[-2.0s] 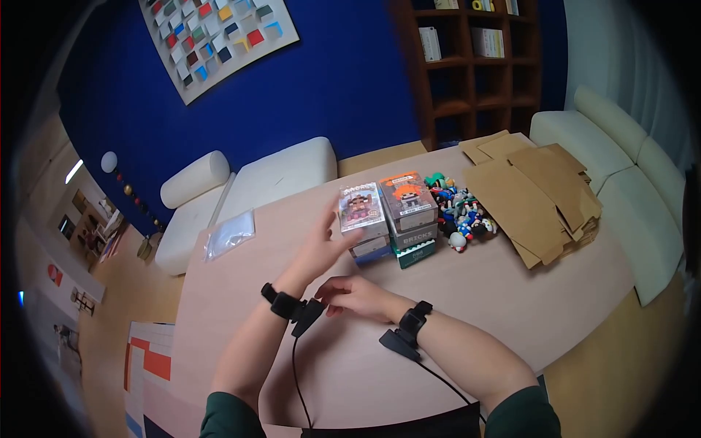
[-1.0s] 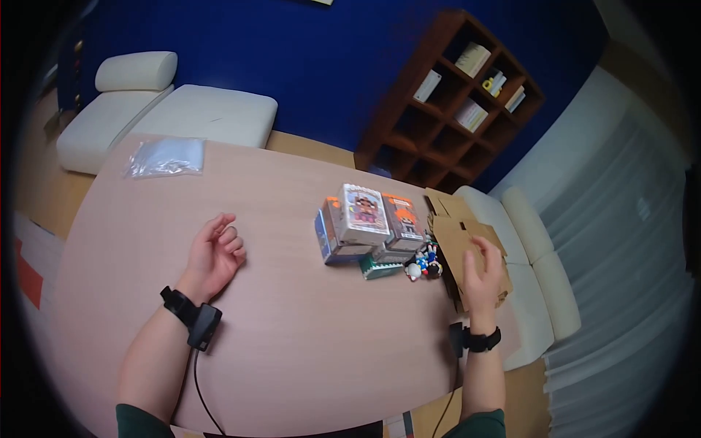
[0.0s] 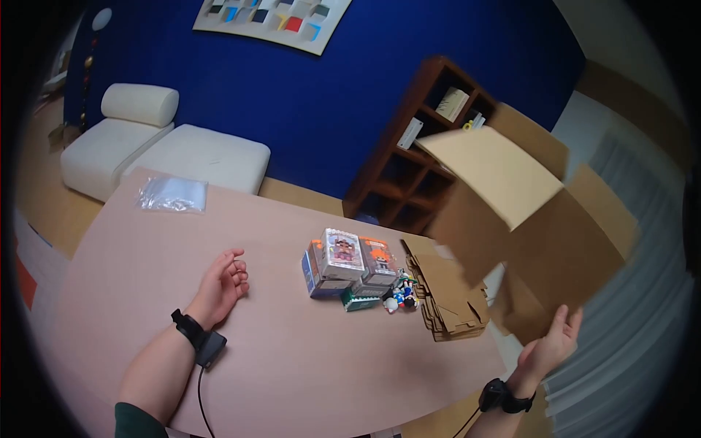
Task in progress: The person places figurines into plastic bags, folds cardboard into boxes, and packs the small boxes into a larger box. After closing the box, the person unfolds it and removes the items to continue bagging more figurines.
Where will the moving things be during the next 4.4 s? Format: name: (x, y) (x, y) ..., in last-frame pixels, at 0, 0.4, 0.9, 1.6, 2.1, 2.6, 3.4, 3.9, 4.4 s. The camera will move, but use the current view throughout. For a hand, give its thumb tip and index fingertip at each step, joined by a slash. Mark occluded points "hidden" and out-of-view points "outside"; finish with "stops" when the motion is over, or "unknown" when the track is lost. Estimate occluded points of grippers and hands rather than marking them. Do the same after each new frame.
brown folding cardboard box: (526, 224) (311, 276) (294, 210) (252, 285) (270, 296) (282, 304) (268, 307) (269, 313) (275, 311)
left hand: (233, 256)/(240, 253) (229, 261)/(210, 177) (189, 208)/(199, 181) (229, 233)/(248, 214) (248, 290)/(267, 248) (267, 320)/(275, 276) (268, 313)/(277, 265) (270, 312)/(280, 267) (254, 343)/(272, 278)
right hand: (565, 309)/(572, 292) (451, 291)/(440, 262) (456, 261)/(372, 250) (304, 286)/(311, 246) (310, 291)/(318, 265) (352, 273)/(347, 274) (286, 313)/(286, 298) (289, 306)/(296, 292) (310, 310)/(318, 263)

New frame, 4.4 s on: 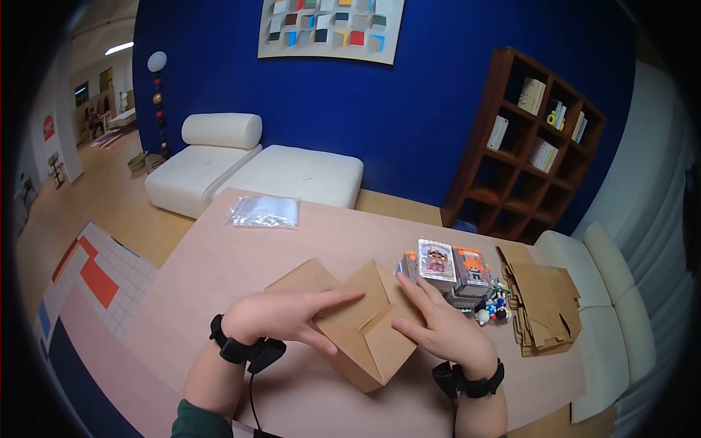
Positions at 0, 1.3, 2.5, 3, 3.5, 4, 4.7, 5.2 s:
brown folding cardboard box: (364, 323) (340, 300) (348, 322) (364, 286) (354, 271) (348, 271) (328, 286) (326, 283)
left hand: (335, 354)/(361, 291) (306, 263)/(320, 251) (288, 252)/(295, 242) (323, 323)/(328, 312) (306, 288)/(324, 288) (314, 313)/(321, 320) (288, 238)/(302, 233) (413, 394)/(418, 407)
right hand: (396, 323)/(409, 276) (405, 334)/(432, 245) (382, 356)/(391, 313) (369, 340)/(379, 312) (383, 325)/(380, 297) (366, 349)/(363, 311) (363, 321)/(381, 315) (427, 282)/(446, 257)

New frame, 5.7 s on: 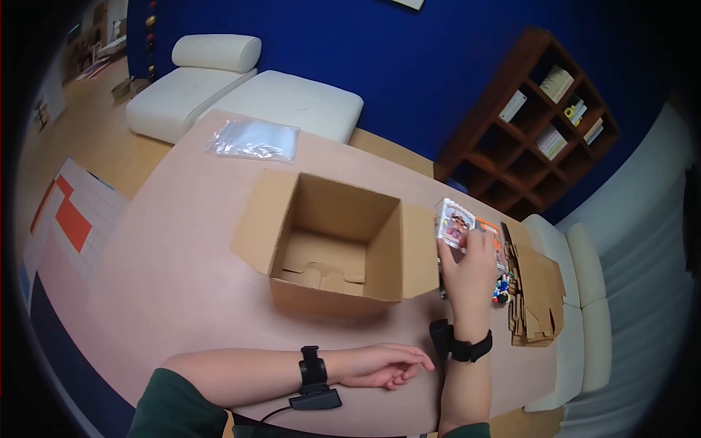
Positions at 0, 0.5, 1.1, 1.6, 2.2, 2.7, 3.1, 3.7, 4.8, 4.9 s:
small white box with cartoon figure: (455, 226) (451, 220) (344, 241) (338, 277) (338, 277) (338, 277) (338, 277) (338, 277) hidden hidden
small gray box with orange top: (492, 235) (492, 235) (492, 235) (481, 242) (493, 214) (338, 244) stops
small orange illustrated box: (443, 235) (443, 235) (443, 235) (443, 235) (443, 235) (443, 235) (447, 227) (449, 238) (344, 284) (338, 278)
right hand: (441, 247)/(464, 244) (438, 231)/(460, 231) (346, 270)/(358, 244) (475, 230)/(492, 226) (490, 255)/(507, 241) (372, 246)/(384, 233) (430, 257)/(451, 232) (431, 253)/(454, 226) (378, 314)/(378, 285) (373, 313)/(373, 279)

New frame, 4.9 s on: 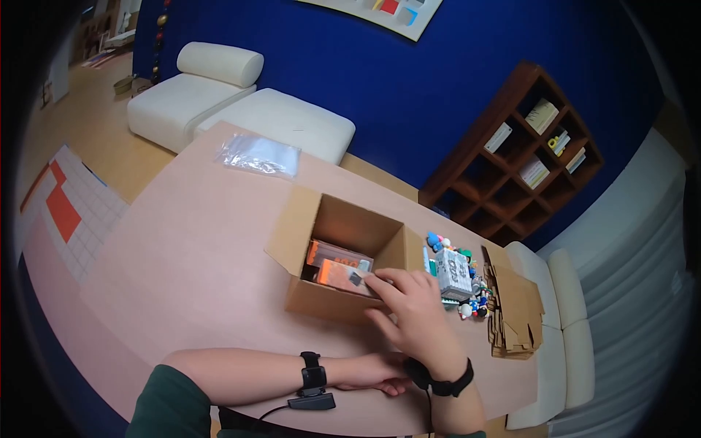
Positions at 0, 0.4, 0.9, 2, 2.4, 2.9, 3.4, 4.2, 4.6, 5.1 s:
brown folding cardboard box: (345, 257) (345, 257) (344, 259) (346, 236) (337, 263) (358, 269) (363, 270) (362, 265) (342, 267) (271, 220)
small orange illustrated box: (344, 278) (359, 278) (388, 293) (388, 293) hidden hidden hidden hidden hidden hidden
left hand: (413, 367)/(415, 375) (404, 411)/(410, 402) (317, 202)/(291, 210) (341, 221)/(342, 177) (325, 211)/(339, 215) (358, 247)/(369, 200) (357, 306)/(384, 282) (360, 276)/(355, 234) (392, 315)/(388, 255) (304, 248)/(314, 193)
right hand: (372, 311)/(373, 280) (372, 313)/(380, 277) (424, 296)/(449, 252) (386, 314)/(401, 289) (446, 302)/(443, 286) (410, 310)/(413, 287) (415, 305)/(404, 285) (419, 297)/(424, 287) (433, 362)/(430, 327) (448, 347)/(449, 311)

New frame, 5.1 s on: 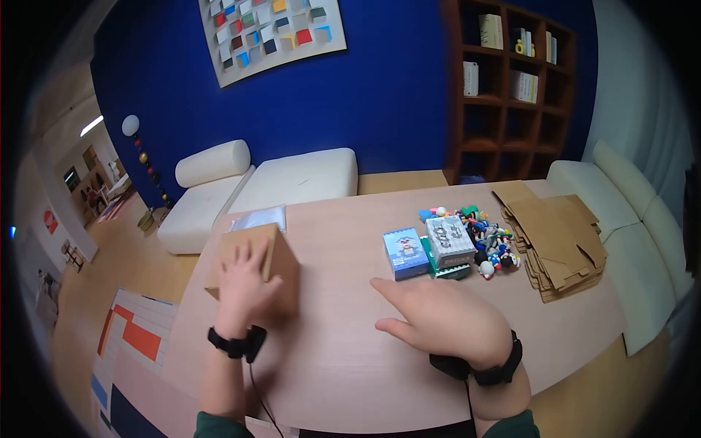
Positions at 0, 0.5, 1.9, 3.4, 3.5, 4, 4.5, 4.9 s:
brown folding cardboard box: (255, 272) (231, 264) (207, 259) stops
brown folding cardboard box: (559, 238) (559, 238) (553, 234) (241, 236) (250, 255) (290, 279) (299, 282) (305, 280)
left hand: (275, 281)/(262, 240) (248, 263)/(242, 233) (322, 268)/(333, 268) (159, 254)/(206, 229) (189, 237)/(227, 222) (264, 238)/(277, 220) (279, 254)/(278, 275) (265, 276)/(295, 269)
right hand: (388, 324)/(386, 287) (376, 349)/(366, 309) (518, 248)/(536, 247) (362, 255)/(334, 236) (310, 292)/(328, 243) (348, 295)/(336, 244) (322, 314)/(336, 282) (353, 289)/(359, 247)

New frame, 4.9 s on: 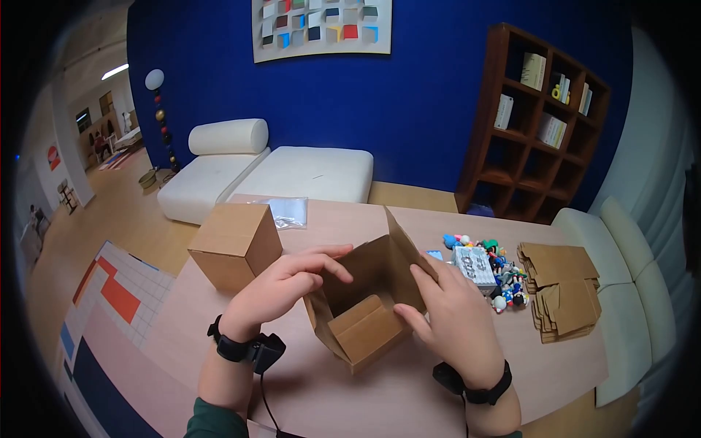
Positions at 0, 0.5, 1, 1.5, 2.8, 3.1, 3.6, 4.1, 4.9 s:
brown folding cardboard box: (367, 298) (360, 302) (363, 306) (370, 315) (385, 327) (389, 327) (402, 327) (393, 331) (388, 327)
left hand: (312, 283)/(346, 280) (336, 271)/(351, 258) (325, 276)/(328, 292) (329, 295)/(340, 245) (374, 315)/(380, 290) (373, 314)/(380, 289) (394, 342)/(400, 324) (389, 339)/(386, 328) (375, 327)/(378, 285)
right hand: (403, 310)/(419, 270) (377, 337)/(398, 309) (382, 346)/(414, 326) (400, 389)/(431, 351) (412, 355)/(406, 314) (413, 354)/(408, 313) (425, 347)/(424, 301) (416, 358)/(416, 313) (432, 315)/(427, 285)

